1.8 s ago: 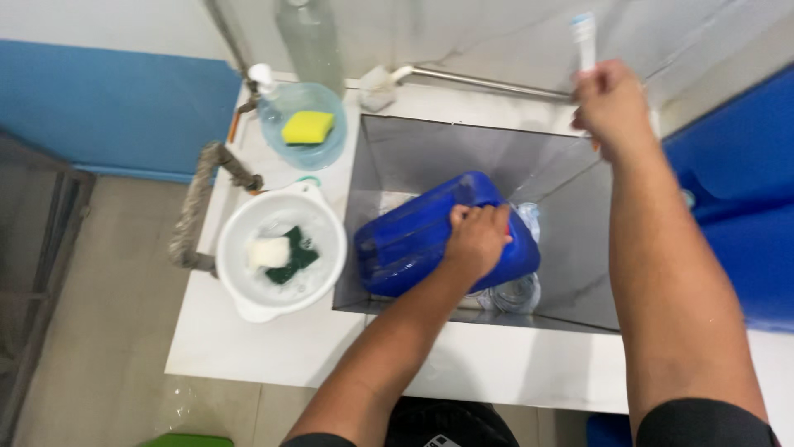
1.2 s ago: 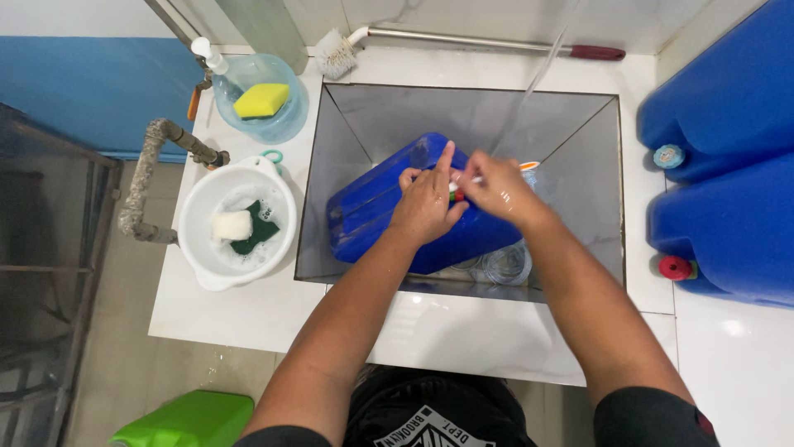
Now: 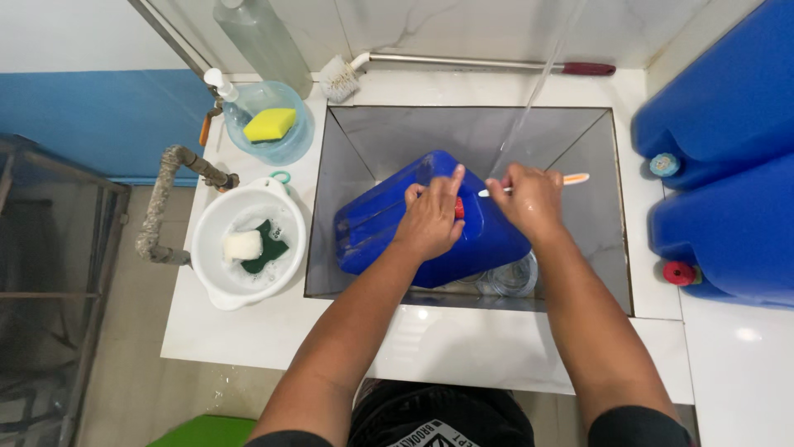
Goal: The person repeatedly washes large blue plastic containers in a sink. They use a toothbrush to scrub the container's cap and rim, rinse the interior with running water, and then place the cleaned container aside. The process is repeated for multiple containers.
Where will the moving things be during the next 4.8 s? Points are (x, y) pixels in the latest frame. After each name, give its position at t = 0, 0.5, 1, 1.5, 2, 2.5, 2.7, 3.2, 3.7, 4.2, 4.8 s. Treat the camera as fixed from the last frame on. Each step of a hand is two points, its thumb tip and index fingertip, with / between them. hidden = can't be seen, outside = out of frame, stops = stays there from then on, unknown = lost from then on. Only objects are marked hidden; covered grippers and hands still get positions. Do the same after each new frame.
large blue plastic jerrycan: (428, 223) (441, 222) (470, 192) (505, 196) (458, 189) (468, 196) (482, 200) (487, 218) (466, 222) (455, 234) (473, 210)
white and orange toothbrush: (533, 185) (584, 190) (585, 189) (585, 99) (520, 106) (547, 89) (549, 83) (499, 87) (272, 186) (270, 227) (262, 225)
white sponge: (243, 245) (243, 245) (243, 245) (243, 245) (243, 245) (243, 245) (243, 245) (243, 245) (243, 245) (249, 241) (459, 73)
wide dark blue screw cap: hidden (551, 234) (490, 102) (453, 129) (366, 191) (379, 196) (404, 183) (458, 138) (416, 187) (393, 201) (445, 138)
white plastic seal strip: hidden hidden (461, 131) (429, 153) (415, 179) (400, 204) (395, 214) (450, 173) (424, 204) (400, 232) (444, 172)
left hand: (463, 222)/(458, 165) (438, 221)/(438, 171) (405, 132)/(386, 88) (533, 158)/(535, 130) (437, 161)/(426, 141) (452, 173)/(441, 146) (483, 185)/(482, 154) (488, 238)/(503, 187) (489, 284)/(479, 223) (470, 283)/(461, 219) (485, 222)/(478, 198)
right hand: (476, 188)/(496, 192) (580, 173)/(580, 180) (539, 197)/(570, 195) (542, 114)/(554, 101) (489, 124)/(498, 97) (512, 81)/(515, 90) (519, 71)/(514, 67) (496, 79)/(489, 69) (324, 185)/(312, 175) (254, 251)/(247, 241) (462, 72)/(453, 68)

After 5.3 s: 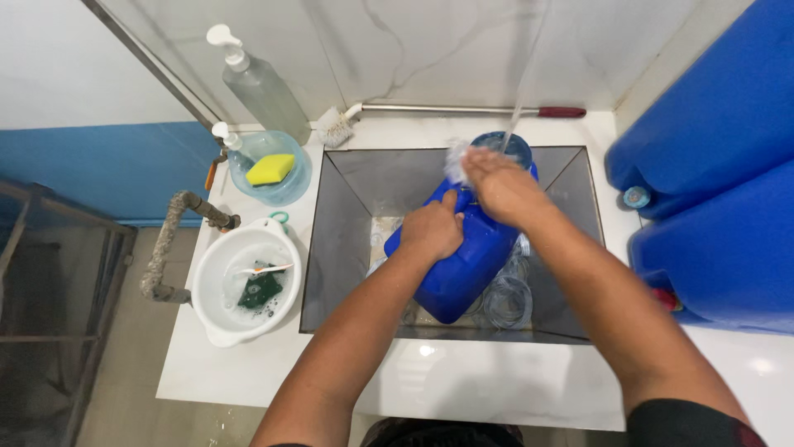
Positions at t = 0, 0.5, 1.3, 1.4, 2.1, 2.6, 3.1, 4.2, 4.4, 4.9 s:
large blue plastic jerrycan: (462, 242) (458, 238) (457, 238) (452, 236) (445, 239) (419, 256) (375, 235) (469, 234) (463, 220) (449, 238)
white sponge: (464, 161) (494, 153) (516, 147) (514, 154) (482, 180) (468, 191) (482, 165) (481, 117) (465, 122) (323, 190)
wide dark blue screw cap: (501, 151) (484, 163) (493, 182) (469, 158) (420, 292) (338, 352) (324, 356) (395, 228) (394, 186) (370, 255)
white plastic seal strip: (456, 198) (479, 188) (485, 212) (467, 188) (446, 298) (349, 348) (330, 352) (430, 249) (392, 212) (386, 210)
left hand: (460, 214)/(448, 192) (453, 221)/(444, 192) (446, 232)/(436, 200) (448, 222)/(429, 183) (446, 200)/(411, 172) (311, 237)/(326, 223) (251, 256)/(283, 291) (489, 187)/(472, 175) (482, 170)/(472, 165) (456, 238)/(444, 202)
right hand: (488, 169)/(473, 148) (500, 177)/(481, 157) (502, 151)/(502, 151) (505, 153)/(506, 151) (475, 197)/(480, 182) (453, 202)/(473, 169) (459, 173)/(473, 145) (467, 132)/(471, 117) (468, 127)/(457, 117) (327, 191)/(322, 183)

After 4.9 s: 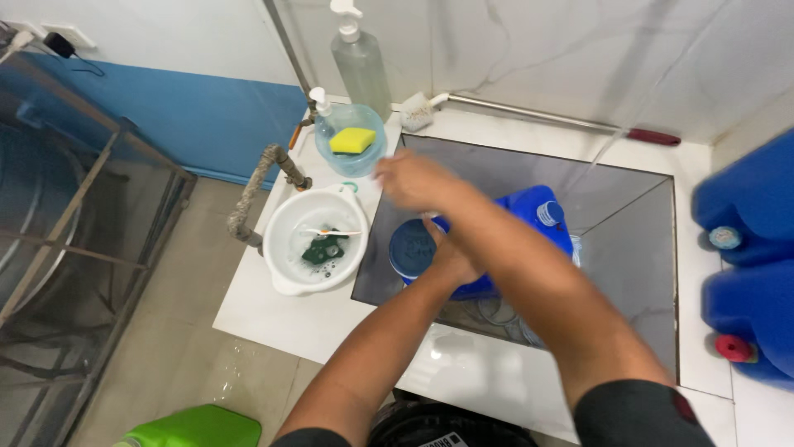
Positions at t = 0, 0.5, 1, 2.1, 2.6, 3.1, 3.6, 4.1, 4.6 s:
large blue plastic jerrycan: (496, 242) (467, 235) (506, 230) (527, 246) (534, 242) (532, 242) (532, 241) (530, 236) (523, 236)
white sponge: (382, 176) (301, 232) stops
wide dark blue screw cap: (414, 247) (384, 244) (449, 176) (488, 162) (498, 163) (496, 163) (485, 171) (489, 167) (477, 172)
white plastic seal strip: (438, 206) (433, 202) (429, 199) (496, 194) (494, 197) (494, 197) (489, 201) (495, 200) (482, 201)
left hand: (503, 243)/(496, 206) (458, 204)/(449, 181) (517, 190)/(521, 145) (485, 196)/(486, 188) (481, 195)/(489, 190) (488, 199)/(489, 192) (487, 205)/(491, 199) (486, 203)/(491, 198) (473, 215)/(474, 209)
right hand: (386, 178)/(381, 170) (531, 126)/(529, 122) (522, 159)/(522, 160) (508, 194)/(515, 182) (502, 199)/(510, 192) (502, 199)/(503, 192) (497, 207)/(503, 196) (500, 201)/(505, 196) (491, 208)/(492, 202)

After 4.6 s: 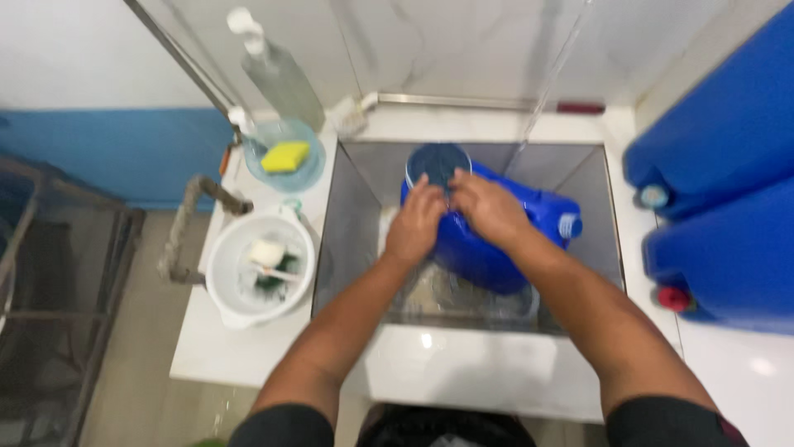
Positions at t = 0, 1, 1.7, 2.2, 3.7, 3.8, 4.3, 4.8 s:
large blue plastic jerrycan: (490, 226) (501, 232) (496, 240) (493, 250) (529, 261) (528, 250) (481, 256) (492, 266)
green-handled scissors: (289, 206) (289, 206) (309, 183) (369, 133) (511, 234) (531, 238) (469, 254) (485, 263)
wide dark blue screw cap: (438, 166) (456, 178) (461, 208) (465, 192) (480, 203) (495, 213) (426, 246) (433, 266)
white plastic seal strip: (447, 195) hidden hidden hidden (463, 235) (449, 226) (398, 180) (463, 201)
left hand: (439, 210)/(440, 204) (447, 226)/(449, 213) (454, 261)/(462, 239) (460, 234)/(466, 225) (447, 247)/(453, 242) (422, 255)/(434, 251) (358, 164)/(357, 159) (430, 231)/(462, 215)
right hand: (456, 202)/(456, 195) (386, 181)/(384, 175) (326, 196)/(322, 191) (407, 151)/(398, 111) (520, 256)/(527, 221) (534, 256)/(535, 219) (483, 277)/(471, 238) (494, 286)/(485, 243)

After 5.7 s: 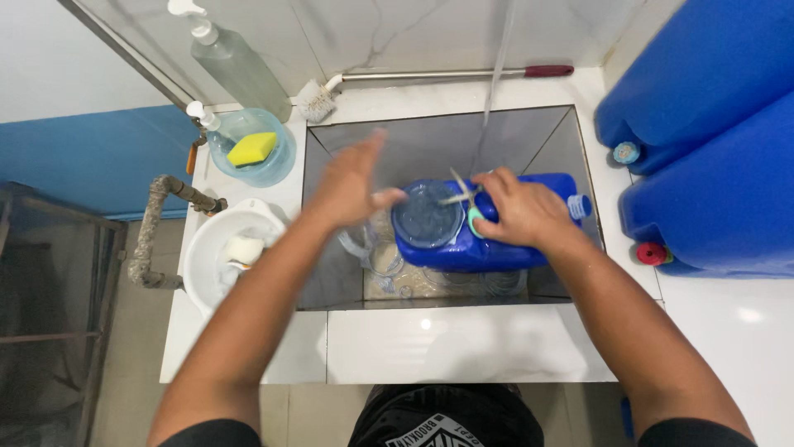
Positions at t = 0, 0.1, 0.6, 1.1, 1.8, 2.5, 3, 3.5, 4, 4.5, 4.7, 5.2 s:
large blue plastic jerrycan: (486, 226) (498, 226) (471, 239) (490, 248) (480, 195) (483, 189) (500, 222) (477, 229) (458, 237) (460, 237) (460, 239) (471, 235)
green-handled scissors: (471, 199) (481, 183) (417, 121) (296, 199) (282, 198) stops
wide dark blue screw cap: (428, 214) (427, 200) (365, 231) (320, 245) (393, 155) (414, 163) (418, 194) (393, 208) (390, 247) (398, 228) (408, 229) (422, 209)
white plastic seal strip: hidden hidden hidden hidden hidden (449, 169) (451, 156) (429, 189) (406, 223) (382, 259) (424, 262) (362, 177)
left hand: (396, 209)/(374, 138) (441, 238)/(423, 158) (451, 259)/(442, 198) (437, 267)/(430, 229) (454, 200)/(426, 148) (455, 198)/(412, 153) (454, 248)/(445, 184) (416, 254)/(436, 175) (400, 259)/(411, 177) (408, 239)/(409, 174) (412, 244)/(420, 167) (410, 248)/(385, 167)
right hand: (480, 223)/(480, 180) (480, 188)/(484, 151) (410, 137)/(425, 115) (312, 199)/(313, 198) (475, 66)/(482, 69) (452, 178)/(460, 174) (456, 127)/(456, 122) (458, 202)/(476, 193) (437, 224)/(445, 205) (440, 223)/(451, 205) (442, 222)/(452, 203) (452, 215)/(464, 198)

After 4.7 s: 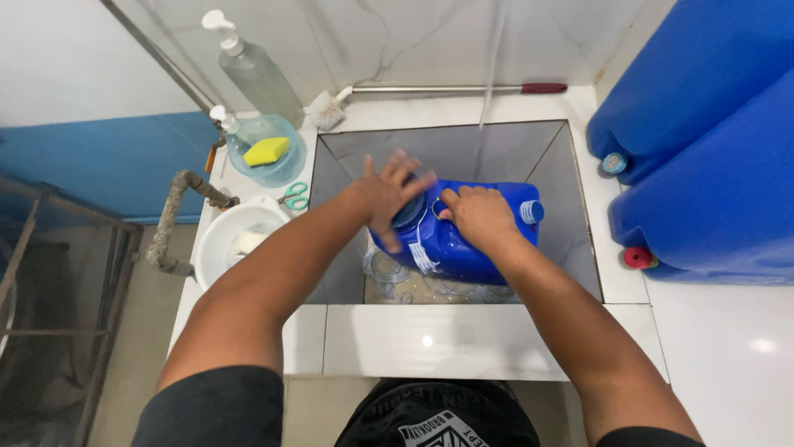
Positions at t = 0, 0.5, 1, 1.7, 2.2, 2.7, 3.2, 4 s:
large blue plastic jerrycan: (457, 233) (466, 230) (456, 227) (468, 217) (443, 213) (438, 211) (445, 202) (440, 204)
wide dark blue screw cap: (402, 202) (413, 181) (392, 180) (356, 224) (336, 254) stops
white plastic seal strip: (422, 256) (364, 173) (414, 250) hidden hidden hidden hidden hidden
translucent round inner lid: hidden hidden hidden (423, 151) (375, 202) (368, 218) (379, 197) (457, 132)
left hand: (410, 238)/(419, 166) (408, 240)/(386, 165) (423, 206)/(376, 155) (372, 282)/(362, 197) (451, 194)/(427, 152) (433, 182)/(419, 165) (469, 176)/(434, 151) (435, 201)/(444, 185)
right hand: (440, 217)/(449, 200) (449, 210)/(461, 195) (441, 209)/(450, 190) (472, 180)/(468, 161) (447, 146)/(440, 136) (462, 139)/(477, 138) (468, 89)/(466, 85) (467, 87)/(466, 94)

